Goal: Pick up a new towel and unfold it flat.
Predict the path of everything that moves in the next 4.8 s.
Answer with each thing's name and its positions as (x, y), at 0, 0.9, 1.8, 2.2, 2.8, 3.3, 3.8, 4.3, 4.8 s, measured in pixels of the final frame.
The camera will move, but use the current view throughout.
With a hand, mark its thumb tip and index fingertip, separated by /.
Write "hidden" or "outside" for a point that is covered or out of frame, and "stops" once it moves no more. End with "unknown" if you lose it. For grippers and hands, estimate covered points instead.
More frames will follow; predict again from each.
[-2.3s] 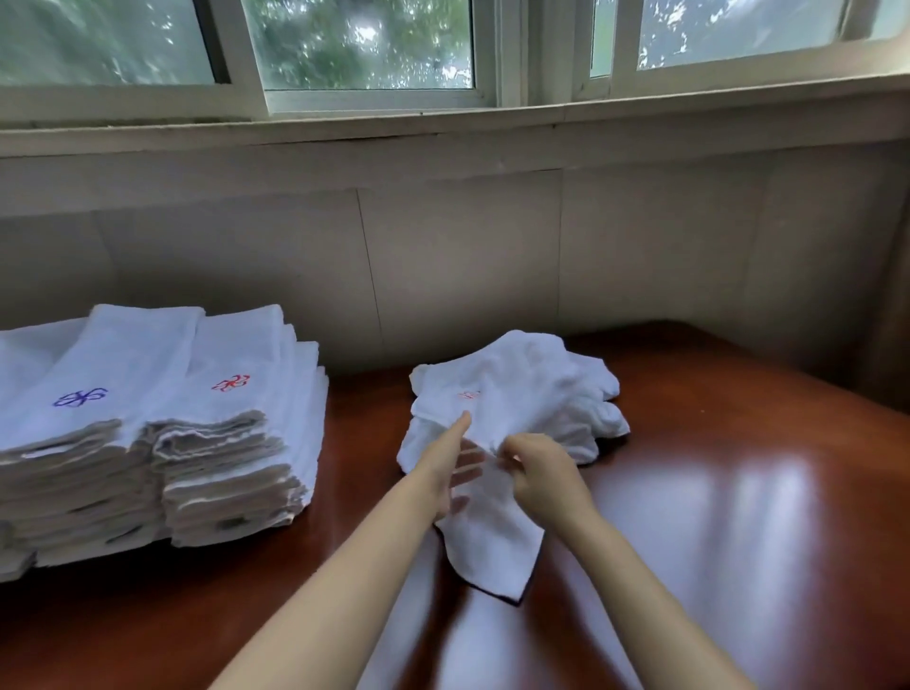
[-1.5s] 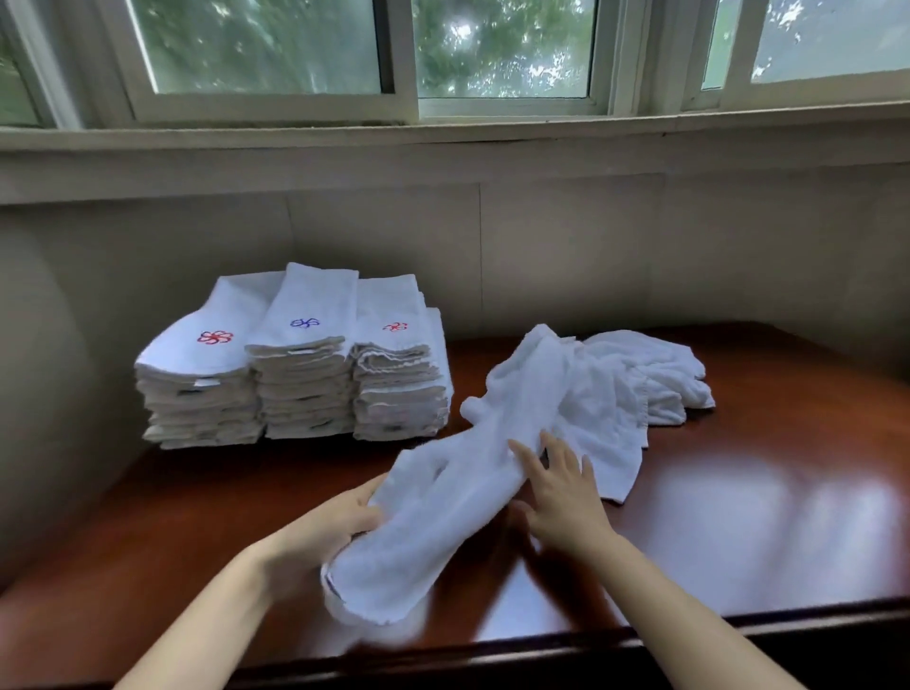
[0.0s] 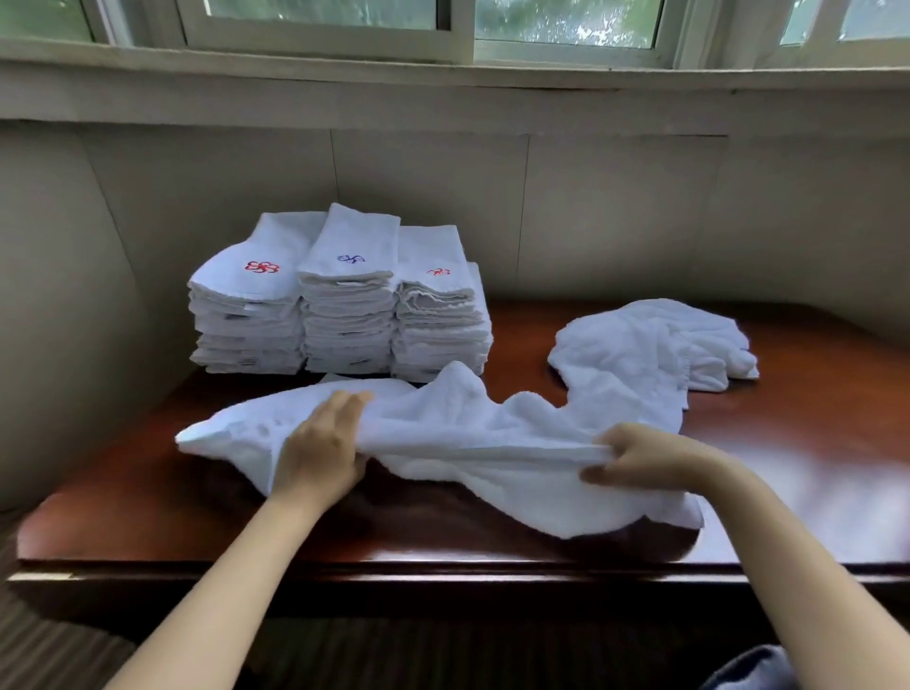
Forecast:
white towel with red flower logo: (462, 444) (435, 248) (462, 512) (446, 513) (472, 462) (465, 505) (478, 505) (473, 500) (452, 508)
left hand: (348, 458)/(364, 404) (233, 198)/(258, 198) (281, 423)/(257, 406) (271, 413)/(285, 376) (223, 330)/(235, 326) (193, 439)/(194, 443) (341, 457)/(376, 430) (372, 453)/(378, 461) (459, 439)/(462, 422)
right hand: (582, 475)/(609, 479) (717, 220)/(693, 228) (591, 462)/(588, 483) (593, 437)/(561, 396) (662, 313)/(655, 311) (672, 437)/(672, 421) (651, 467)/(648, 449) (672, 455)/(664, 444) (751, 423)/(783, 433)

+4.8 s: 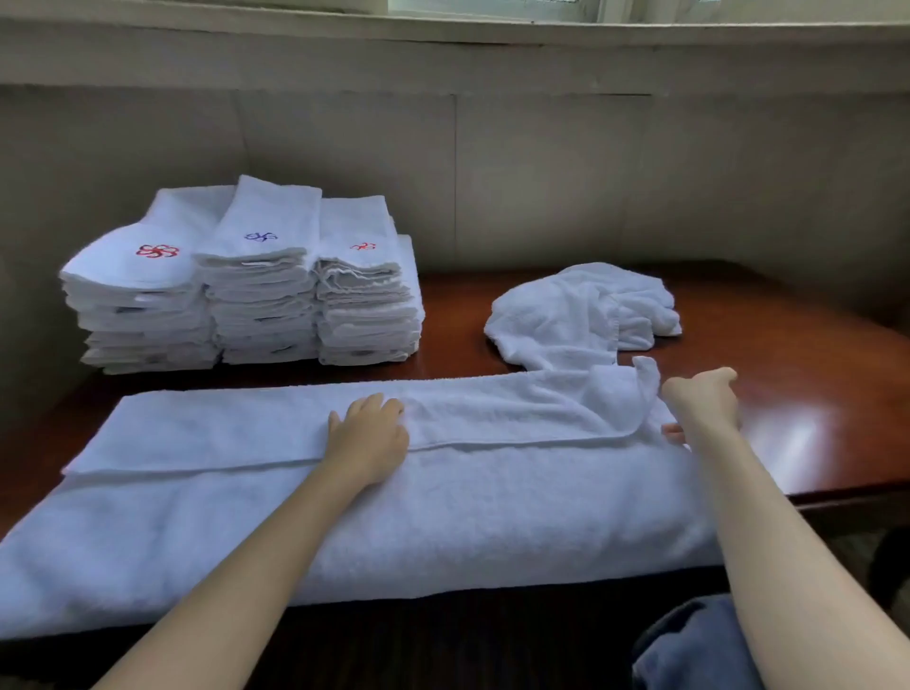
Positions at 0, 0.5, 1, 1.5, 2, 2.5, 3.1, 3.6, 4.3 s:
white towel with red flower logo: (391, 491) (421, 469) (442, 475) (414, 485) (414, 485) (435, 477) (431, 426) (430, 429) (439, 420)
left hand: (392, 420)/(397, 402) (534, 402)/(526, 373) (541, 407)/(529, 372) (361, 404)/(346, 378) (152, 442)/(136, 421) (165, 597)/(186, 533) (45, 382)/(72, 407) (139, 412)/(125, 425) (146, 387)/(131, 393)
right hand: (672, 379)/(701, 386) (614, 364)/(622, 373) (686, 403)/(680, 372) (514, 412)/(511, 390) (365, 439)/(365, 427) (381, 622)/(328, 536) (448, 371)/(454, 381) (436, 374)/(453, 386) (436, 367)/(453, 377)

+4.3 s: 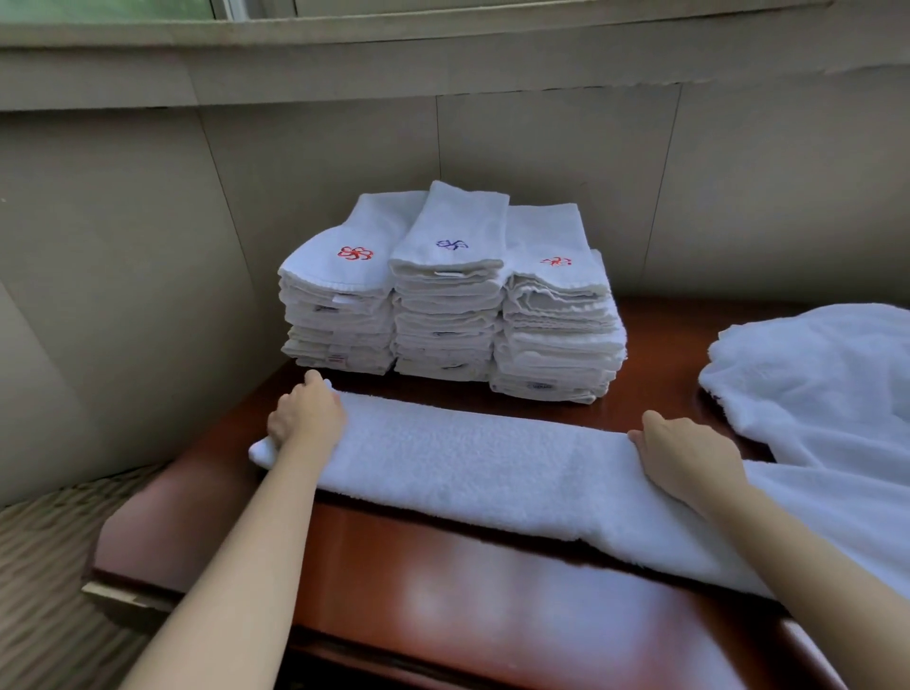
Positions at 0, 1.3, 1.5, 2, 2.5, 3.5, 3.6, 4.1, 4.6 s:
white towel with red flower logo: (626, 491) (574, 508) (568, 505) (588, 511) (619, 521) (595, 513) (595, 513) (651, 532) (777, 590)
left hand: (326, 388)/(313, 391) (555, 464)/(540, 431) (556, 464)/(541, 430) (567, 451)/(547, 431) (730, 519)/(702, 470) (502, 452)/(506, 427) (432, 440)/(434, 416) (292, 428)/(252, 433) (550, 423)/(555, 411)
right hand: (634, 424)/(660, 442) outside outside outside outside (655, 494)/(662, 464) (592, 504)/(591, 458) (577, 505)/(566, 474) (707, 390)/(634, 421)

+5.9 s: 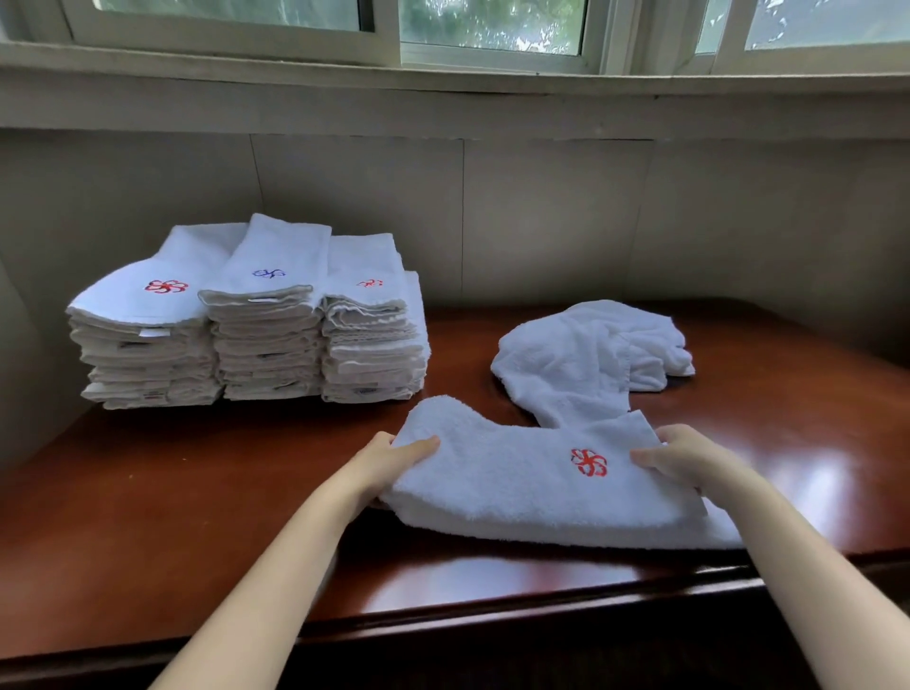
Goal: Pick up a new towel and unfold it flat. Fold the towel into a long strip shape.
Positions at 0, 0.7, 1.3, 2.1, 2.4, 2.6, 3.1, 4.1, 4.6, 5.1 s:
white towel with red flower logo: (547, 481) (578, 471) (581, 475) (535, 514) (527, 525) (503, 533) (307, 366) (175, 259) (175, 256) (159, 263)
left hand: (438, 434)/(412, 447) (451, 440)/(424, 452) (471, 458)/(454, 471) (392, 411)/(363, 427) (444, 458)/(424, 420) (426, 454)/(415, 418) (244, 279)/(253, 217) (142, 244)/(125, 239) (186, 264)/(170, 244) (196, 279)/(207, 285)
right hand: (632, 459)/(634, 466) (685, 429)/(685, 435) (731, 483)/(738, 475) (533, 449)/(552, 449) (513, 430)/(521, 431) (512, 458)/(481, 426) (351, 293)/(330, 264) (233, 223)/(213, 206) (213, 251)/(224, 240) (204, 251)/(222, 251)

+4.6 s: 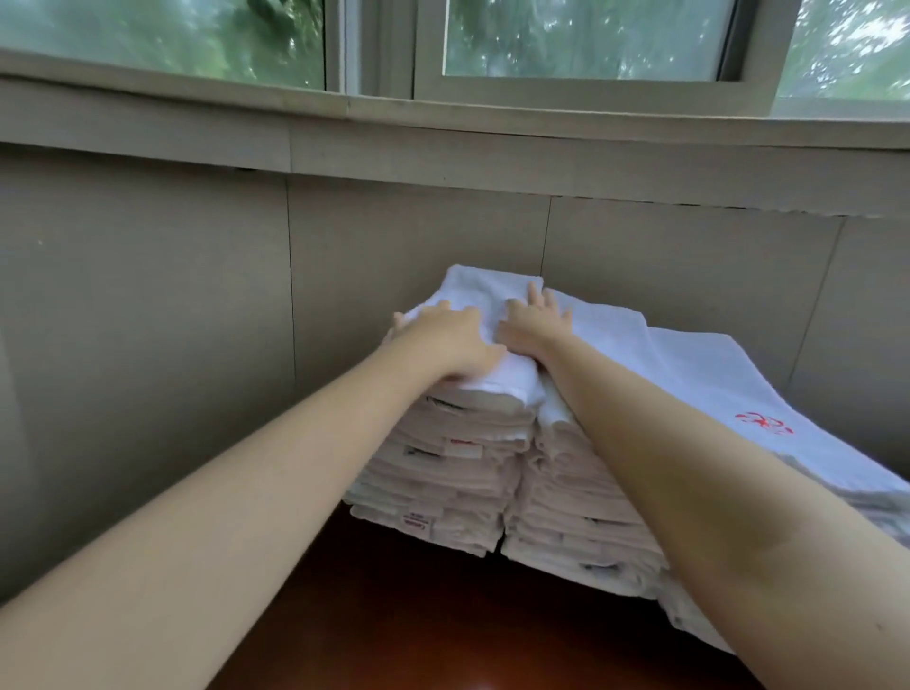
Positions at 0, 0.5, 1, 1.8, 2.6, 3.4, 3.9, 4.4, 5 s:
left hand: (502, 345)/(478, 315) (520, 372)/(517, 379) (670, 381)/(671, 402) outside outside outside outside outside outside
right hand: (505, 327)/(512, 313) (500, 326)/(508, 327) (819, 423)/(789, 456) outside unknown

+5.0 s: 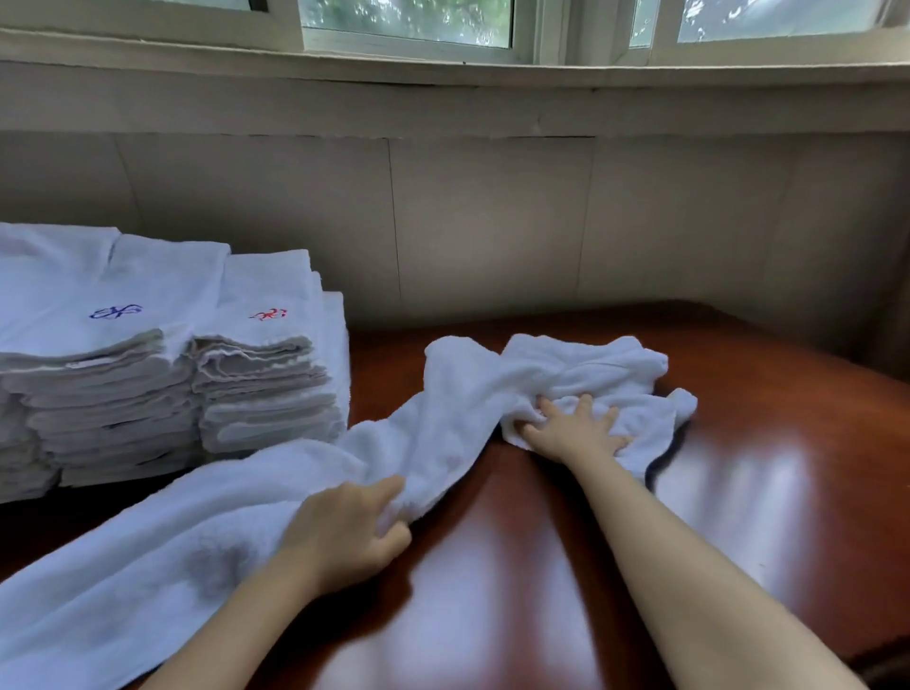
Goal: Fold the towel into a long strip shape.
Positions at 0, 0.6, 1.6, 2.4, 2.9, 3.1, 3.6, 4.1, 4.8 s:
white towel with red flower logo: (299, 498) (265, 528) (312, 572) (274, 304) (246, 674) (287, 641) (332, 655) (364, 649) (333, 651)
white towel with small red logo and tag: (604, 398) (598, 439) stops
left hand: (402, 522)/(383, 508) (368, 597)/(359, 588) outside/(43, 612) outside outside outside outside (13, 659)/(28, 658) outside
right hand: (519, 416)/(538, 388) (487, 513)/(455, 451) (466, 549)/(461, 562) (529, 71)/(506, 78) (515, 623)/(541, 633) (449, 533)/(490, 568) (419, 549)/(427, 530) (237, 634)/(247, 564) (263, 595)/(259, 541)

